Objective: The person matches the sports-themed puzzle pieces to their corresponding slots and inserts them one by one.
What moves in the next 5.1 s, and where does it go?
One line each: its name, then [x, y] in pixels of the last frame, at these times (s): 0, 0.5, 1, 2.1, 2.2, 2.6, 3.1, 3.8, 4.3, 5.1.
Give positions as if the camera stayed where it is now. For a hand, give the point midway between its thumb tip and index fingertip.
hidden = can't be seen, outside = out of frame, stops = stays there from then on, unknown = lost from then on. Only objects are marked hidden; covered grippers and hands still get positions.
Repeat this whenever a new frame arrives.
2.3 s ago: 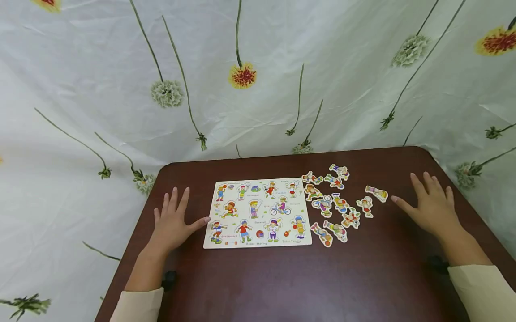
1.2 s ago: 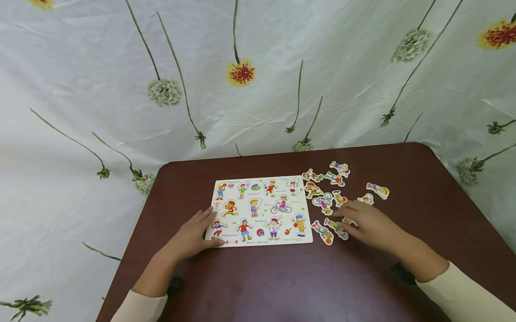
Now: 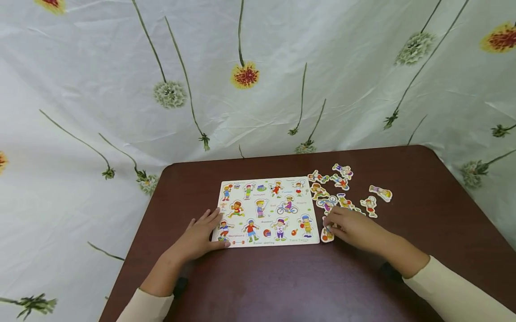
sports puzzle board: [265, 210] [282, 208] [295, 209] stops
basketball player puzzle piece: [327, 232] [311, 217] [280, 202] [253, 191] stops
cyclist puzzle piece: [328, 203] [343, 198] [356, 205] stops
green-shirted gymnast puzzle piece: hidden [351, 239] hidden [361, 238] stops
runner puzzle piece: [319, 191] [334, 188] [347, 189] stops
left hand: [217, 227] [233, 226] [245, 226] unknown
right hand: [316, 228] [306, 216] [272, 204] [242, 190] [242, 190] [242, 190] [247, 180] [299, 171] [334, 179] [341, 206]

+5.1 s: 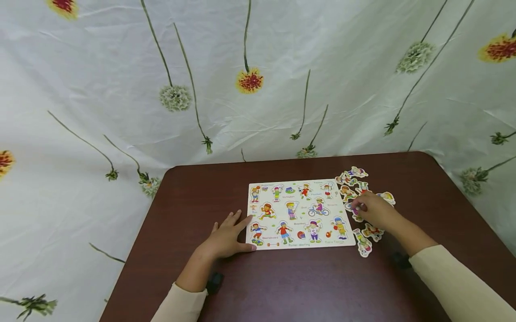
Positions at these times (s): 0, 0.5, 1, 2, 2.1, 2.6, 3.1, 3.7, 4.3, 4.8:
cyclist puzzle piece: [356, 209] [356, 209] [342, 208] [317, 208] stops
right hand: [343, 210] [344, 209] [329, 207] [306, 207] [306, 207] [311, 199] [335, 198] [346, 236] [350, 242] [351, 239]

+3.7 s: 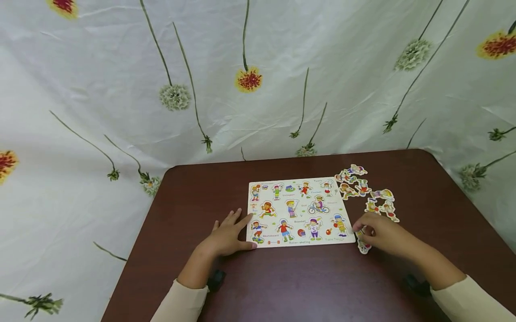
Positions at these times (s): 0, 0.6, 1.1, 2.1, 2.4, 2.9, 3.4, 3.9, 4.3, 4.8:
green-shirted gymnast puzzle piece: [363, 241] [362, 241] [362, 239] [304, 201] [289, 194] [277, 190] stops
right hand: [345, 233] [350, 239] [350, 236] [291, 197] [278, 190] [267, 188] [265, 191] [265, 192] [269, 184] [285, 175]

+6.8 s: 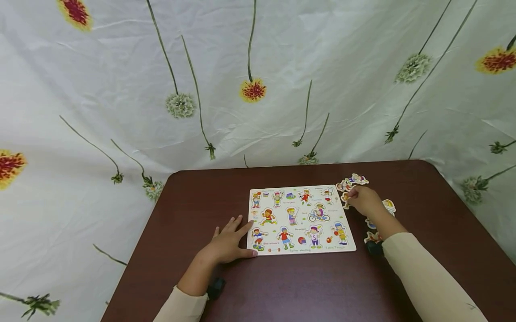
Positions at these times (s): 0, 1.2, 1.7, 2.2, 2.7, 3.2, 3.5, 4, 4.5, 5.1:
runner puzzle piece: [347, 199] [320, 201] [297, 205] [279, 208] [269, 214] stops
right hand: [338, 198] [310, 200] [288, 205] [267, 210] [259, 212] [258, 215] [257, 216] [257, 216] [259, 208] [288, 195]

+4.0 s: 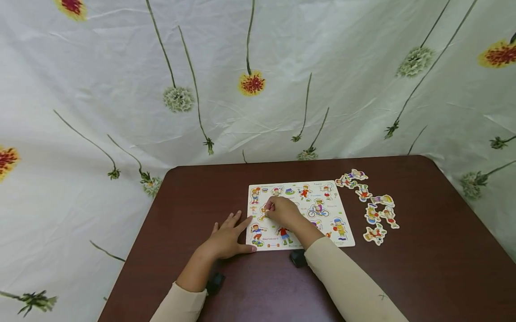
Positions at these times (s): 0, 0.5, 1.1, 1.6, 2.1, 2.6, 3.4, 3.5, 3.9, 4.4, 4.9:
soccer player puzzle piece: [375, 233] [375, 233] [375, 233] [375, 233] [375, 233] [375, 233] [373, 235] [373, 235] [372, 233] [361, 225] [347, 212]
right hand: [256, 212] [258, 204] [287, 191] [318, 191] [349, 199] [354, 222] [361, 235] [360, 235] [359, 234] [348, 225] [335, 211]

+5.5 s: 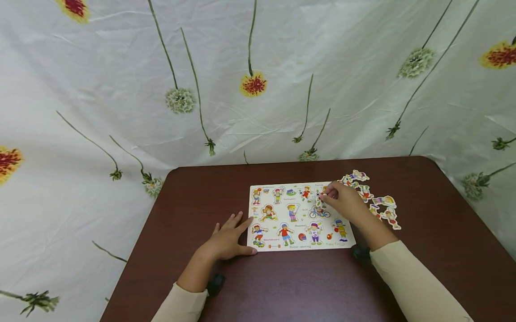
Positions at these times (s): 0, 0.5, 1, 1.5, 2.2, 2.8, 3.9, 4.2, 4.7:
soccer player puzzle piece: [322, 198] [311, 188] [307, 191] stops
right hand: [313, 196] [302, 189] [298, 190] [296, 192] [296, 190] [304, 178] [348, 187] [357, 200] [361, 216]

